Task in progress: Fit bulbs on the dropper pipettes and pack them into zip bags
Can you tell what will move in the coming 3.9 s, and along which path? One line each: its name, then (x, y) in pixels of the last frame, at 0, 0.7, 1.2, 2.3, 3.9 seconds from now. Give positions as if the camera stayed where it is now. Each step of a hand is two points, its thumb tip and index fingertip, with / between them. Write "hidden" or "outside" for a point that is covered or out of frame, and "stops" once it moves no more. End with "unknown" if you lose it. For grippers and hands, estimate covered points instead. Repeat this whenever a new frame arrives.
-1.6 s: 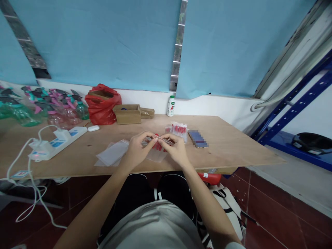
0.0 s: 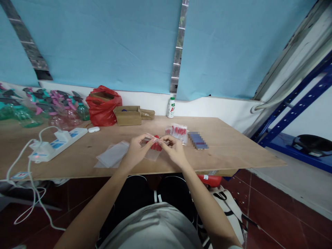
clear zip bag with red-bulb pipettes: (154, 149) (153, 148) (152, 148) (153, 147) (179, 136)
empty clear zip bag: (113, 154) (113, 154) (113, 154) (113, 154) (120, 153)
left hand: (156, 139)/(156, 141) (156, 140)/(155, 142) (156, 139)/(156, 143) (155, 138)/(155, 140) (124, 143)/(121, 143)
right hand: (158, 141)/(159, 143) (158, 142)/(158, 143) (158, 141)/(159, 143) (160, 139)/(161, 142) (182, 133)/(187, 129)

